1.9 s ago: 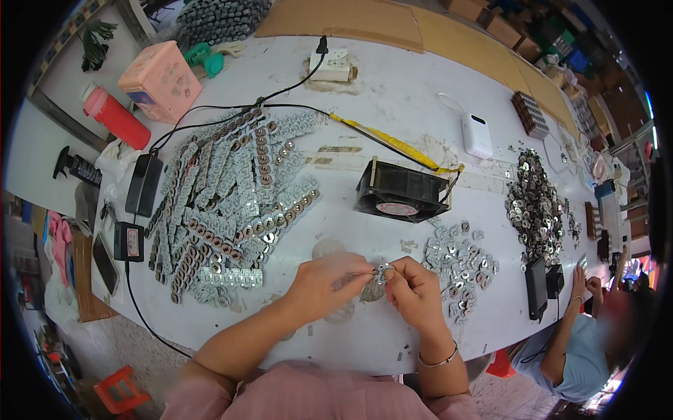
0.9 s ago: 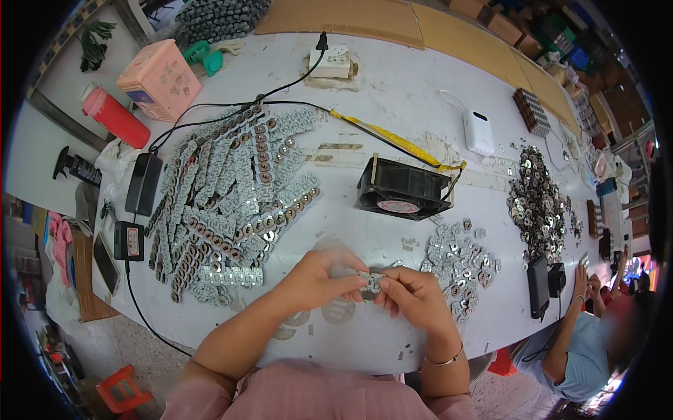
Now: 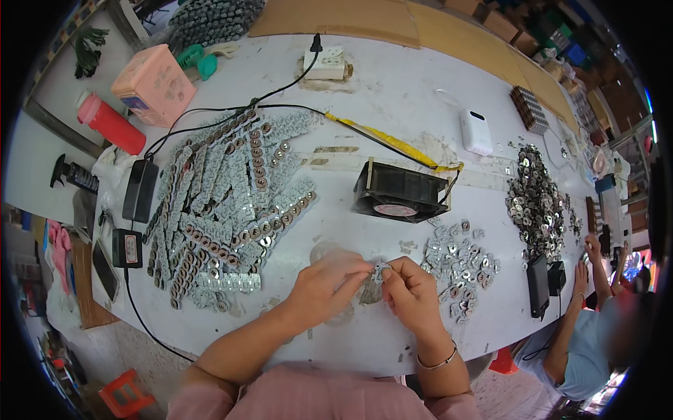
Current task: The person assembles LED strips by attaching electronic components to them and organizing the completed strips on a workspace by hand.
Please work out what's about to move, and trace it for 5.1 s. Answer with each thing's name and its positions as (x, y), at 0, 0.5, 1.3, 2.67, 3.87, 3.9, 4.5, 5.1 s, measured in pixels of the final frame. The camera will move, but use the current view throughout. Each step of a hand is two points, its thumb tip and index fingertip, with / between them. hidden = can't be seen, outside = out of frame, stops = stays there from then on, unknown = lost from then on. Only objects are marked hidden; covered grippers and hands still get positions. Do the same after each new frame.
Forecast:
grey metal component strip: (372, 273) (366, 277) (368, 272) (370, 282) (376, 278) (378, 279) (366, 287) (375, 268)
left hand: (359, 276)/(364, 267) (364, 279)/(372, 268) (359, 279)/(360, 267) (358, 283)/(357, 272) (356, 290)/(363, 280) (357, 291)/(365, 280) (356, 289)/(365, 278) (363, 279)/(366, 263)
right hand: (386, 272)/(380, 276) (397, 273)/(396, 278) (389, 274)/(383, 278) (386, 287)/(379, 288) (394, 275)/(394, 284) (400, 276)/(401, 284) (374, 287)/(366, 288) (387, 266)/(379, 279)

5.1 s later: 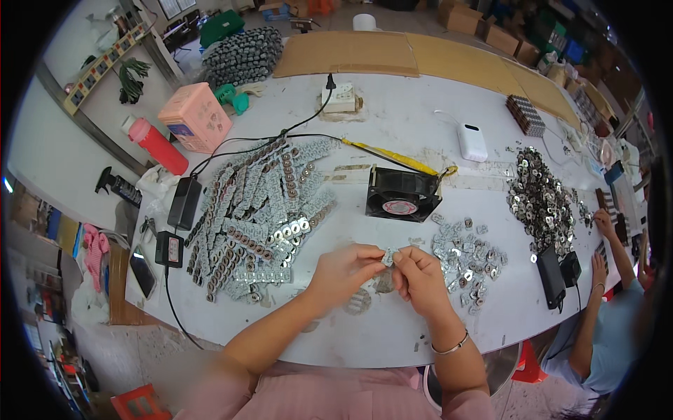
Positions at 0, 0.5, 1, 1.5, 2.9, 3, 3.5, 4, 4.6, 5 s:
grey metal component strip: (387, 257) (390, 256) (393, 254) (393, 256) (392, 256) (392, 253) (403, 272) hidden hidden hidden
metal strip with round discs: (300, 225) (300, 225) (300, 225) (300, 225) (300, 225) (300, 225) (300, 225) (300, 225) (318, 234) (331, 241)
left hand: (378, 267)/(380, 253) (381, 266)/(382, 255) (382, 264)/(381, 250) (386, 267)/(384, 254) (381, 267)/(382, 250) (381, 265)/(381, 250) (404, 282)/(404, 256) (420, 278)/(429, 255) (320, 222)/(310, 202) (327, 259)/(323, 246)
right hand: (397, 255)/(392, 266) (398, 252)/(390, 260) (400, 247)/(394, 258) (401, 252)/(393, 258) (401, 252)/(394, 259) (401, 250)/(393, 258) (414, 268)/(414, 271) (415, 318)/(415, 316) (438, 288)/(439, 285) (389, 274)/(389, 269)

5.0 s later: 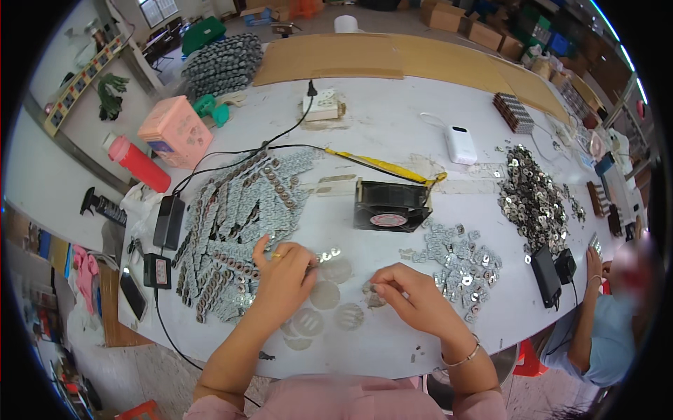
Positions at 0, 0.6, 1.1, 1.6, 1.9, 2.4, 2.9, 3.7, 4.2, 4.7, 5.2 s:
grey metal component strip: hidden (374, 280) (362, 292) (372, 294) (376, 282) (380, 284) (366, 290) (380, 284) (375, 288) (369, 291) (378, 283)
left hand: (316, 277)/(311, 264) (370, 293)/(378, 275) (363, 298)/(362, 290) (369, 305)/(372, 295) (369, 290)/(371, 280) (373, 292)/(377, 280) (365, 291)/(366, 283) (369, 290)/(371, 280) (371, 292)/(375, 282) (368, 293)/(369, 285) (369, 289)/(371, 279)
right hand: (381, 291)/(381, 285) (402, 275)/(401, 277) (385, 288)/(386, 289) (391, 290)/(387, 298) (393, 277)/(393, 280) (400, 280)/(402, 286) (400, 291)/(394, 290) (391, 285)/(386, 284) (397, 285)/(397, 288) (392, 296)/(389, 299) (391, 282)/(387, 287)

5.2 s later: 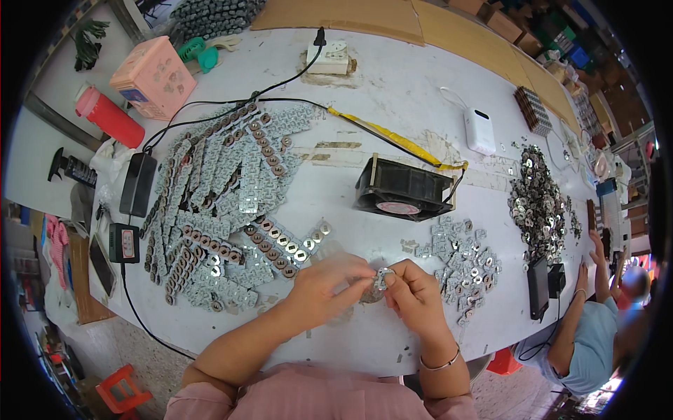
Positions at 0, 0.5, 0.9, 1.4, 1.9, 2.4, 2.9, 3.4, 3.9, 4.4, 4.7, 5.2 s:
grey metal component strip: (374, 277) (379, 280) (369, 275) (370, 280) (365, 276) (380, 277) (377, 269) (377, 274) (381, 285) (377, 274) (374, 273) (360, 268)
left hand: (364, 284)/(368, 273) (365, 286)/(371, 276) (364, 278)/(373, 268) (365, 281)/(372, 268) (368, 289)/(371, 279) (362, 280)/(366, 270) (367, 277)/(372, 262) (362, 279)/(361, 268) (366, 292)/(369, 285) (358, 275)/(361, 264) (358, 284)/(364, 276) (350, 269)/(349, 259)
right hand: (388, 278)/(383, 282) (392, 275)/(390, 283) (395, 281)/(397, 279) (392, 285)/(388, 283) (398, 272)/(392, 279) (388, 275)/(386, 285) (399, 275)/(395, 269) (394, 276)/(391, 277) (392, 282)/(381, 285) (386, 272)/(382, 282) (382, 280)/(383, 282) (374, 278)/(370, 285)

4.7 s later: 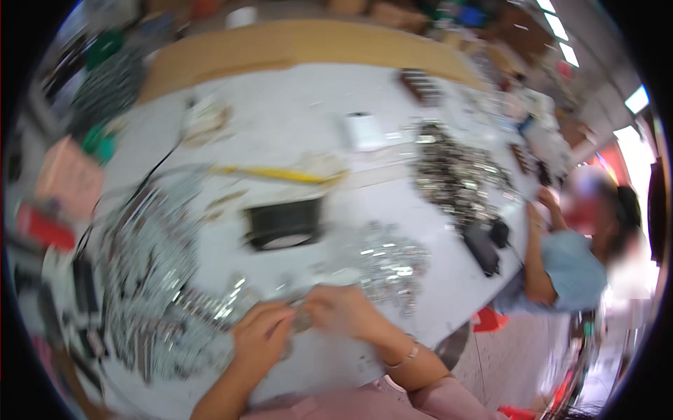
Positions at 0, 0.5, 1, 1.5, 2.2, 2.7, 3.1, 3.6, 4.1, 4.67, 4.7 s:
grey metal component strip: (298, 306) (283, 306) (291, 313) (297, 321) (300, 302) hidden hidden hidden hidden hidden hidden
metal strip with round discs: (231, 297) (231, 297) (231, 297) (231, 297) (231, 297) (234, 290) (262, 309) (264, 307) (287, 313) (285, 324) (285, 325)
left hand: (288, 320)/(289, 311) (276, 309)/(273, 299) (279, 319)/(281, 310) (284, 322)/(292, 309) (292, 318)/(290, 306) (244, 302)/(225, 278) (263, 321)/(233, 284) (252, 310)/(244, 277) (283, 329)/(281, 315) stops
right hand: (307, 309)/(311, 310) (297, 311)/(298, 317) (300, 322)/(298, 324) (303, 314)/(305, 324) (307, 296)/(304, 308) (332, 289)/(332, 283) (311, 302)/(309, 307) (303, 322)/(300, 323) (320, 295)/(315, 294) (318, 312)/(312, 313) (317, 314)/(313, 316)

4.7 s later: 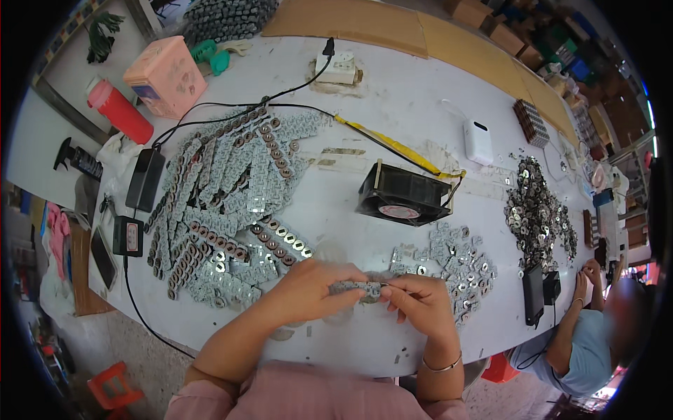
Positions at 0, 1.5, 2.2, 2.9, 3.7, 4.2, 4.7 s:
metal strip with round discs: (357, 288) (376, 276) (356, 290) (367, 277) (361, 279) stops
left hand: (357, 294)/(359, 281) (366, 285)/(371, 274) (359, 298)/(360, 291) (360, 282)/(366, 270) stops
right hand: (391, 289)/(384, 290) (391, 274)/(387, 277) (381, 298)/(378, 301) (390, 278)/(389, 287) (390, 284)/(392, 279) (395, 290)/(386, 288) (391, 288)/(384, 292)

